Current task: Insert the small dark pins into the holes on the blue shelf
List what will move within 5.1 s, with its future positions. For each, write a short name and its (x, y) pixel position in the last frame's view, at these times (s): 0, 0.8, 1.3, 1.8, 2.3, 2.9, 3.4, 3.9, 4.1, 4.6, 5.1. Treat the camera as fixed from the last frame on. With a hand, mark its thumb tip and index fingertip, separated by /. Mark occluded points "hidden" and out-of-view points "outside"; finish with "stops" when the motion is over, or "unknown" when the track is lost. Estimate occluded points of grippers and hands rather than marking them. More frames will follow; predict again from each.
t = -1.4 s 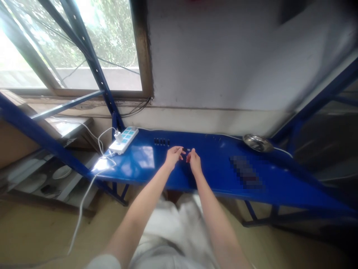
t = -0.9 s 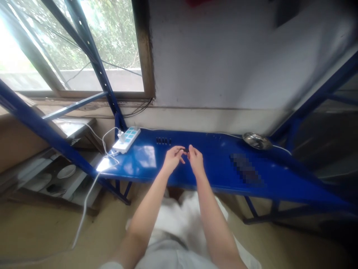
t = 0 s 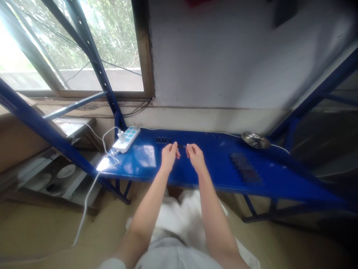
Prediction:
small dark pin: (181, 147) (178, 148) (181, 148) (182, 148) (193, 142) stops
left hand: (177, 143)/(178, 150) (178, 144)/(178, 148) (180, 146)/(181, 147) (180, 147)/(181, 151) (168, 151)/(171, 152) (169, 153)/(172, 154) (169, 152)/(172, 154) (171, 153)/(173, 151) (171, 153)/(174, 150) (169, 154)/(172, 151) (167, 153)/(170, 151)
right hand: (187, 145)/(188, 152) (179, 148)/(179, 150) (178, 150)/(179, 153) (179, 151)/(180, 153) (193, 140)/(194, 143) (193, 140)/(193, 141) (194, 142)/(194, 141) (194, 143)/(195, 142) (194, 144)/(195, 142) (189, 147)/(187, 147) (169, 145)/(170, 143)

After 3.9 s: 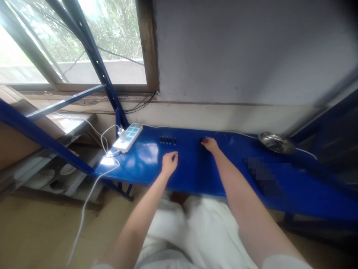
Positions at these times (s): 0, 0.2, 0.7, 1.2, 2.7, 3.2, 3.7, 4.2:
small dark pin: (175, 140) (175, 140) (175, 140) (176, 142) (184, 157) (184, 158) (183, 158) (181, 157)
left hand: (176, 155)/(179, 153) (176, 156)/(179, 152) (173, 156)/(177, 153) (171, 155)/(175, 152) (180, 154)/(182, 152) (180, 155)/(182, 154) (178, 154)/(180, 159) (176, 152)/(176, 161)
right hand: (202, 143)/(203, 142) (202, 144)/(203, 142) (196, 149)/(194, 148) (174, 145)/(175, 142) (189, 153)/(187, 158) (188, 154)/(187, 159) (186, 154)/(186, 161) (185, 155)/(185, 161)

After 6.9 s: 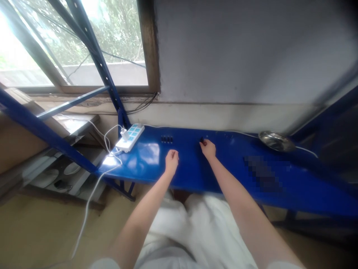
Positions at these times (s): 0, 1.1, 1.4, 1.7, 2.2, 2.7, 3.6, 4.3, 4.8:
small dark pin: (172, 140) (172, 140) (172, 140) (172, 140) (172, 140) (178, 143) (191, 150) (186, 153) (181, 154)
left hand: (177, 152)/(178, 155) (177, 153)/(178, 155) (177, 153)/(178, 155) (177, 153)/(178, 155) (180, 155)/(181, 155) (176, 146)/(172, 137) (188, 147)/(191, 148) (181, 148)/(182, 156) (181, 151)/(180, 158)
right hand: (201, 143)/(201, 144) (203, 144)/(205, 144) (202, 143)/(205, 144) (202, 143)/(205, 144) (207, 147)/(208, 146) (203, 156)/(201, 152) (200, 148)/(196, 159) (191, 149)/(195, 161) (196, 148)/(195, 156)

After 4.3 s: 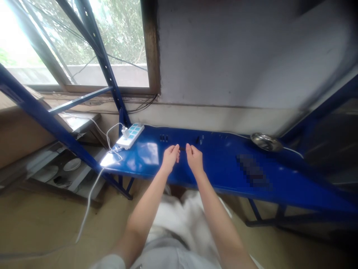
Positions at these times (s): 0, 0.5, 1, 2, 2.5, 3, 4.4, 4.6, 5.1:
small dark pin: (182, 149) (178, 150) (178, 149) (198, 144) stops
small dark pin: (167, 138) (167, 138) (167, 138) (167, 138) (167, 138) hidden (182, 142) (180, 145) (179, 145)
left hand: (179, 145)/(179, 153) (178, 148)/(178, 154) (177, 148)/(178, 150) (174, 153)/(176, 151) (174, 154)/(177, 153) (172, 148)/(169, 137) (182, 141)/(181, 140) (179, 143)/(178, 143) (176, 141)/(175, 149)
right hand: (187, 146)/(190, 156) (192, 145)/(191, 153) (180, 151)/(179, 154) (197, 145)/(197, 147) (201, 147)/(201, 147) (201, 152)/(205, 150) (192, 138)/(190, 148) (187, 140)/(187, 150) (186, 142)/(187, 151)

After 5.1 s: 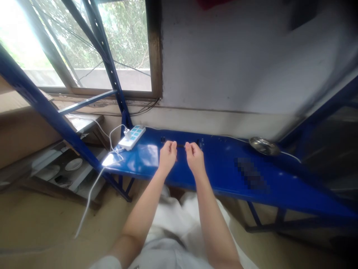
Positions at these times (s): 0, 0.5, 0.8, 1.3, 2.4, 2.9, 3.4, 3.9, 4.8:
small dark pin: (180, 146) (174, 148) (170, 147) (185, 145) (194, 148) (195, 149) stops
left hand: (176, 142)/(176, 150) (176, 142)/(174, 148) (171, 141)/(170, 147) (186, 142)/(184, 144) (195, 150)/(193, 149) (196, 150)/(194, 151) (196, 152)/(193, 151) (170, 144)/(166, 135) (164, 142)/(166, 138)
right hand: (186, 143)/(187, 152) (183, 150)/(184, 152) (183, 152)/(182, 153) (186, 149)/(186, 149) (202, 153)/(202, 153) (202, 152)/(202, 152) (201, 153)/(201, 153) (200, 152)/(199, 156) (209, 151)/(210, 149)

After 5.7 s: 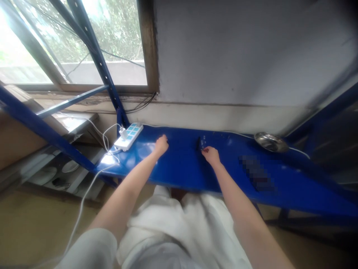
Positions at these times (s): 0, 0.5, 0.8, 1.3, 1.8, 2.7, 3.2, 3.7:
small dark pin: (167, 140) (167, 140) (167, 140) (170, 143) (179, 146) (178, 142) (179, 139) (174, 132)
left hand: (166, 141)/(167, 140) (166, 141)/(167, 140) (166, 142)/(167, 140) (167, 141)/(168, 141) (175, 144)/(175, 144) (175, 139)/(176, 142) (183, 141)/(181, 139) (178, 133)/(177, 136)
right hand: (202, 151)/(203, 151) (206, 152)/(204, 151) (203, 150)/(203, 151) (203, 153)/(206, 152) (186, 140)/(186, 153) (189, 143)/(188, 142) (191, 145)/(189, 140) (196, 146)/(196, 144)

